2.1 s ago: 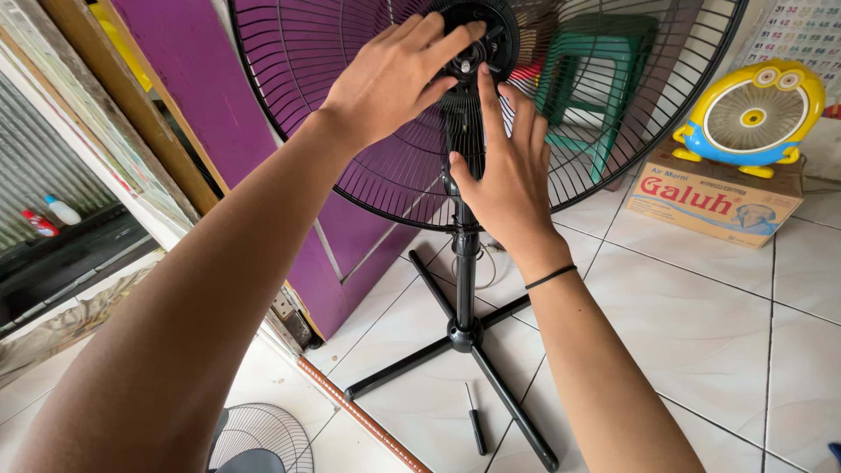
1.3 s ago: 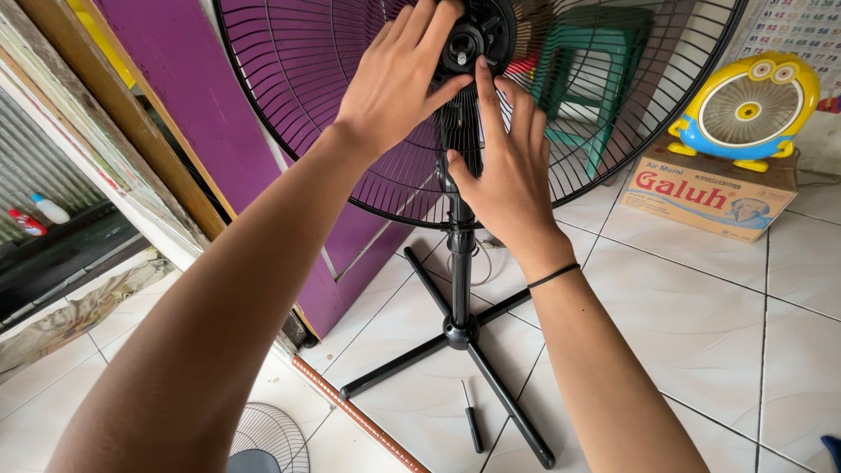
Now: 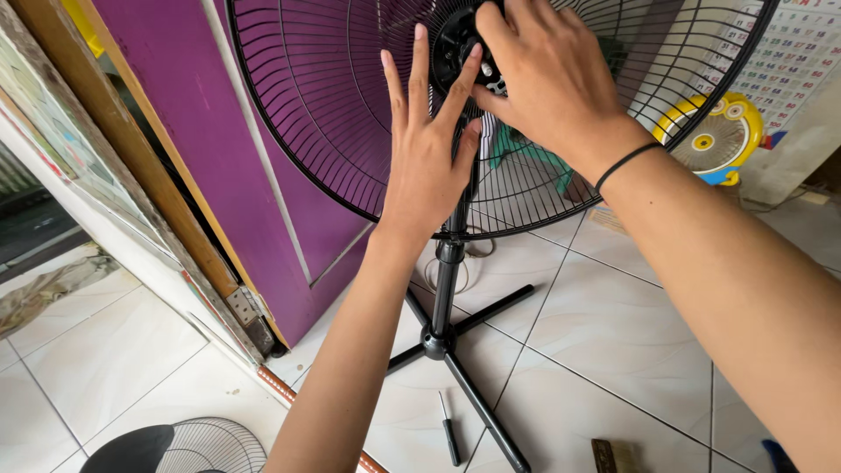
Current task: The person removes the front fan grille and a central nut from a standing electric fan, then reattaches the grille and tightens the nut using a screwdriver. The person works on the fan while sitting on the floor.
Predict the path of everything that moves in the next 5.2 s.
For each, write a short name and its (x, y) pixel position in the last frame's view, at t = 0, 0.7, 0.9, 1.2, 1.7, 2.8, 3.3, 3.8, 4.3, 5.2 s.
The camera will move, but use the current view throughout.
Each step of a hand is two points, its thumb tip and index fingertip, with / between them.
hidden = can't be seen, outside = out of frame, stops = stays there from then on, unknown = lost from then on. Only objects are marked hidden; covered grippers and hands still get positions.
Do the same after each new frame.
left hand: (476, 123)/(478, 58) (479, 135)/(473, 57) (480, 137)/(474, 63) (484, 138)/(477, 61) (483, 139)/(472, 59) (484, 144)/(469, 66) stops
right hand: (479, 80)/(492, 18) (489, 84)/(493, 10) (512, 79)/(487, 36) (495, 86)/(499, 14) (489, 86)/(485, 23) (500, 77)/(480, 44) (501, 84)/(470, 45) (489, 91)/(473, 29) (508, 71)/(474, 33) (484, 83)/(498, 31)

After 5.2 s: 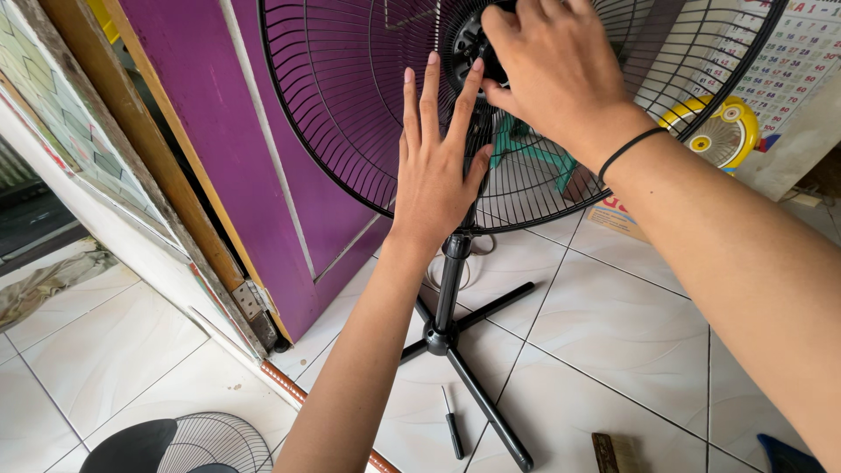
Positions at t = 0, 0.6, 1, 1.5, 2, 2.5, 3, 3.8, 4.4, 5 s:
black plastic ring nut: (491, 55) (496, 56) (500, 58) (501, 60) (497, 63) (498, 58) (499, 61) (499, 94) (440, 200) (289, 320)
left hand: (488, 148)/(478, 68) (490, 150)/(481, 69) (490, 150)/(480, 70) (491, 151)/(479, 71) (491, 151)/(477, 70) (492, 153)/(476, 73) (492, 152)/(479, 71) (492, 118)/(478, 78) (422, 212)/(414, 170) (291, 348)/(269, 302)
right hand: (492, 83)/(509, 33) (495, 86)/(509, 33) (489, 82)/(512, 7) (489, 91)/(504, 9) (505, 98)/(503, 28) (513, 89)/(485, 52) (506, 94)/(496, 43) (500, 128)/(496, 63) (445, 235)/(429, 173) (314, 347)/(286, 303)

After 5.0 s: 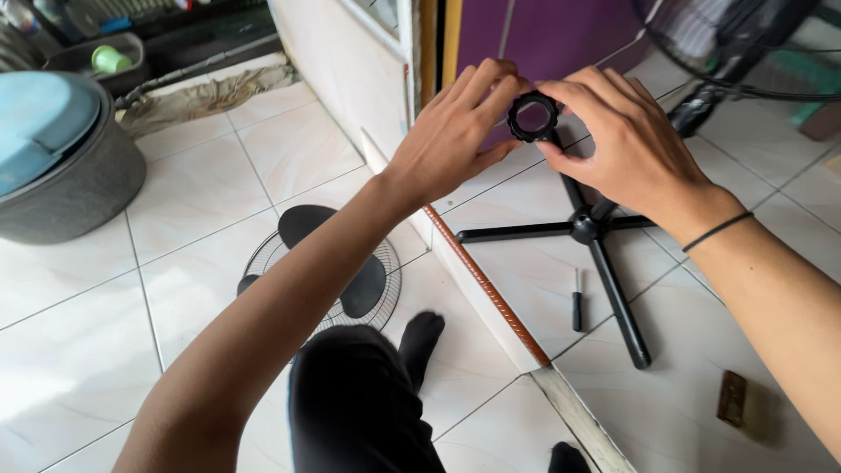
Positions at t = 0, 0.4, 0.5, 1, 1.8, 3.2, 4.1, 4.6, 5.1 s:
black plastic ring nut: (532, 117) (478, 183) (473, 193) (456, 208) (449, 205) stops
black wire rear fan grille with thick rim: (742, 33) (742, 33) (742, 33) (742, 33) (742, 33) (742, 33) (742, 33) outside outside
left hand: (517, 149)/(525, 91) (465, 200)/(468, 158) (462, 208)/(463, 169) (448, 216)/(437, 196) (442, 212)/(437, 207) (563, 129)/(572, 103) (730, 17)/outside (733, 5)/outside outside
right hand: (545, 152)/(545, 95) (479, 203)/(484, 165) (472, 210)/(475, 175) (455, 216)/(454, 190) (453, 215)/(454, 207) (612, 132)/(616, 127) outside outside/(822, 90) (795, 107)/(793, 88)

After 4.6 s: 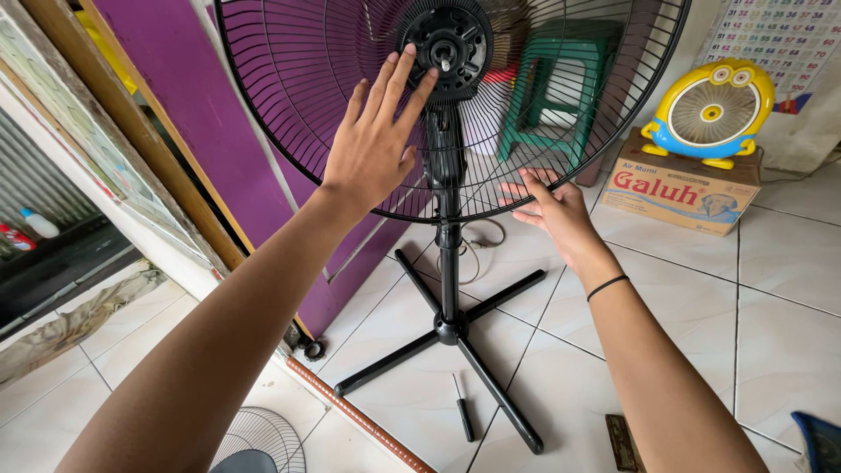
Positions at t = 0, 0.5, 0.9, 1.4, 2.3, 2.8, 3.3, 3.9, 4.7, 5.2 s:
black wire rear fan grille with thick rim: (445, 53) (447, 56) (444, 55) (447, 55) (415, 87) (405, 143) (414, 190) (409, 205) (201, 305) outside
left hand: (410, 148)/(434, 70) (401, 137)/(426, 63) (395, 137)/(425, 63) (387, 123)/(435, 55) (378, 163)/(412, 76) (372, 199)/(425, 115) (367, 230)/(422, 149) (360, 242)/(416, 173) (184, 340)/(204, 272) outside
right hand: (526, 175)/(518, 175) (510, 191)/(505, 177) (509, 195)/(505, 175) (502, 205)/(497, 184) (561, 182)/(614, 159) (477, 216)/(446, 136) (493, 248)/(439, 159) (477, 263)/(447, 184) (322, 297)/(272, 244) outside

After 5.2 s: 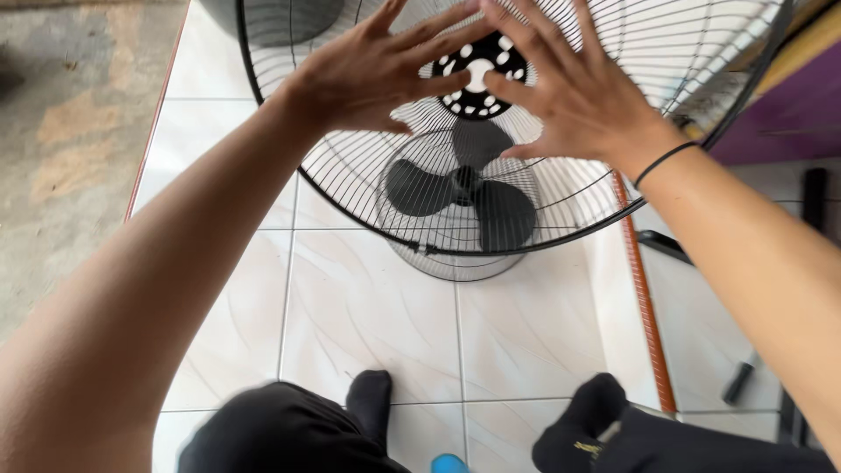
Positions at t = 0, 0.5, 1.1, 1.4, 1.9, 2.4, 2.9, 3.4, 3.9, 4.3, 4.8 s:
black wire rear fan grille with thick rim: (480, 75) (318, 144) (319, 165) (329, 169) (340, 166) (352, 168) stops
left hand: (401, 137)/(473, 76) (311, 231)/(337, 164) (305, 244)/(340, 188) (310, 243)/(345, 191) (324, 236)/(351, 181) (357, 211)/(359, 168) (395, 180)/(397, 155) (496, 150)/(508, 123) (802, 186)/outside outside outside
right hand: (509, 161)/(497, 80) (369, 220)/(350, 168) (353, 239)/(340, 195) (360, 241)/(350, 198) (365, 237)/(362, 177) (374, 218)/(376, 188) (424, 192)/(426, 184) (543, 172)/(539, 176) (834, 225)/(813, 225) outside outside

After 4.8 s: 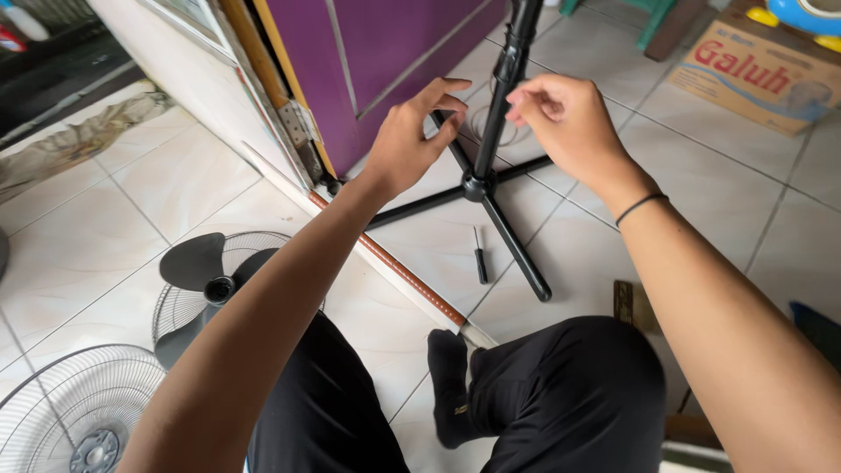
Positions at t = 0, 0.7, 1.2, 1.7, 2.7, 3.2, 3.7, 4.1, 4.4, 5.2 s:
black-handled screwdriver: (480, 258) (480, 258) (480, 258) (473, 233) (494, 122) (537, 78) (562, 71) (563, 74) (563, 76) (559, 90)
black standing fan body with cross base: (510, 66) (510, 66) (510, 66) (510, 66) (510, 66) (510, 66) (530, 49) (523, 52) (509, 63) (490, 76)
left hand: (454, 121)/(460, 85) (441, 146)/(446, 131) (448, 173)/(457, 157) (457, 178)/(463, 165) (490, 176)/(485, 166) (533, 37)/(498, 7) (542, 27)/(517, 24) (537, 25)/(515, 29) (527, 29)/(502, 31) outside
right hand: (513, 97)/(507, 103) (503, 167)/(501, 171) (485, 233)/(497, 219) (480, 264)/(483, 251) (484, 146)/(489, 140) (515, 113)/(517, 105) (527, 112)/(529, 102) (527, 115)/(528, 104) (527, 115)/(529, 106) (530, 128)/(531, 118)

